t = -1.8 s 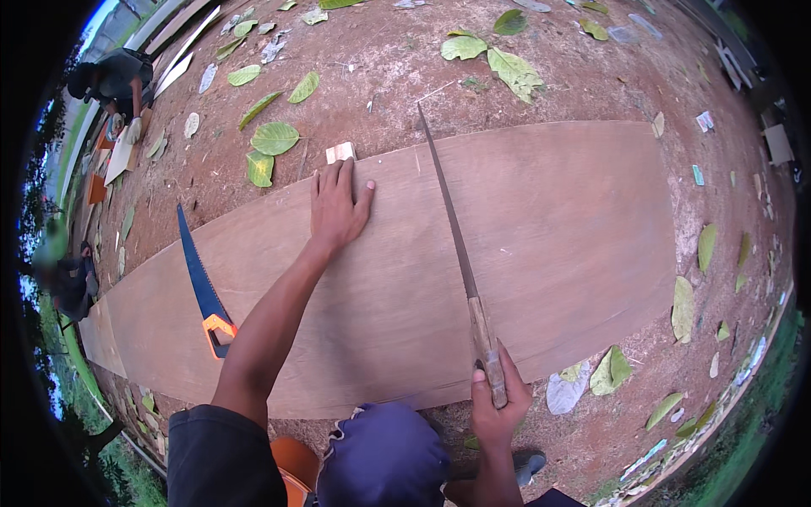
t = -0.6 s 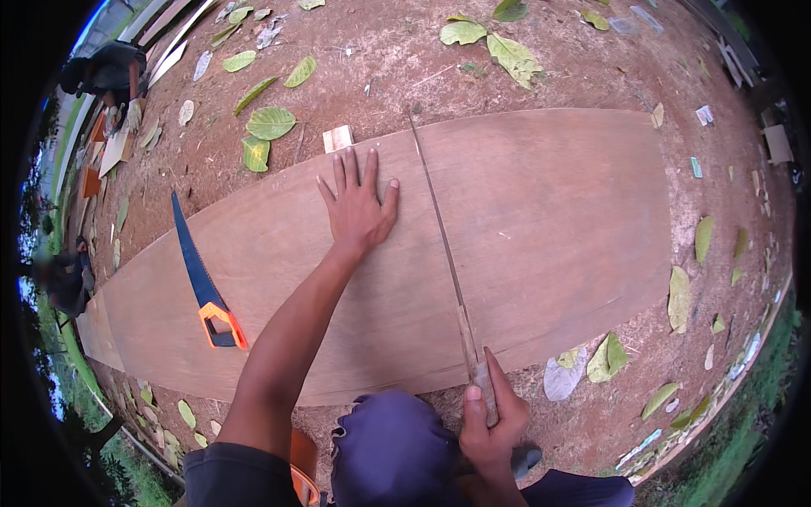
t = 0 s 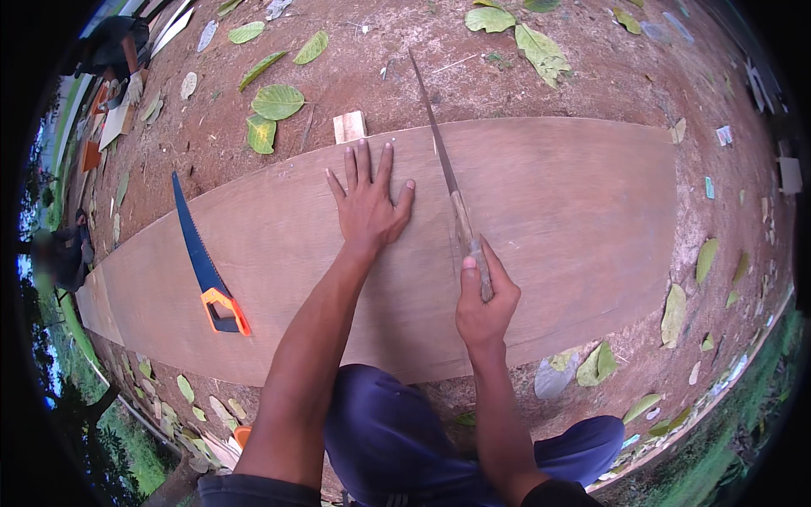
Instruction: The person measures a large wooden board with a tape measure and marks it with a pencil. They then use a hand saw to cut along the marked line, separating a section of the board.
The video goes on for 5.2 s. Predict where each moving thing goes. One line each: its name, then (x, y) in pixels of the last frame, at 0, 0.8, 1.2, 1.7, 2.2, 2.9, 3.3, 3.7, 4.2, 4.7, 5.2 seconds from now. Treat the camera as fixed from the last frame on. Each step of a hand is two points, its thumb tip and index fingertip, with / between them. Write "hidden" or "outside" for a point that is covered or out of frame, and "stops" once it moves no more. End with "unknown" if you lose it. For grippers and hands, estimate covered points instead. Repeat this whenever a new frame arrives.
hand saw with straight wooden handle: (451, 181) (444, 221) (444, 205) (447, 226) (459, 274) (443, 179) (446, 160) (448, 181) (442, 154) (443, 160) (447, 218)
right hand: (464, 265)/(478, 238) (457, 309)/(472, 280) (454, 287)/(470, 257) (460, 311)/(472, 284) (478, 378)/(486, 346) (459, 271)/(467, 246) (453, 253)/(467, 226) (464, 273)/(474, 249) (453, 243)/(462, 221) (457, 246)/(465, 224) (464, 309)/(474, 282)

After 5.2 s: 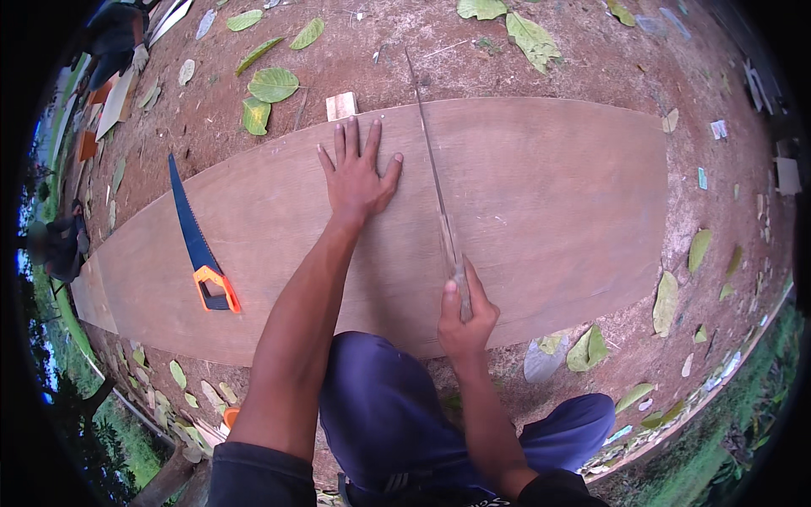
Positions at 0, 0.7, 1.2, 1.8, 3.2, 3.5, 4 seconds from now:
hand saw with straight wooden handle: (438, 190) (434, 201) (437, 161) (432, 154) (444, 258) (434, 143) (443, 231)
right hand: (453, 281)/(464, 255) (445, 289)/(457, 261) (446, 256)/(459, 231) (443, 242)/(456, 218) (452, 337)/(466, 309) (440, 207)/(452, 187) (450, 319)/(466, 292)

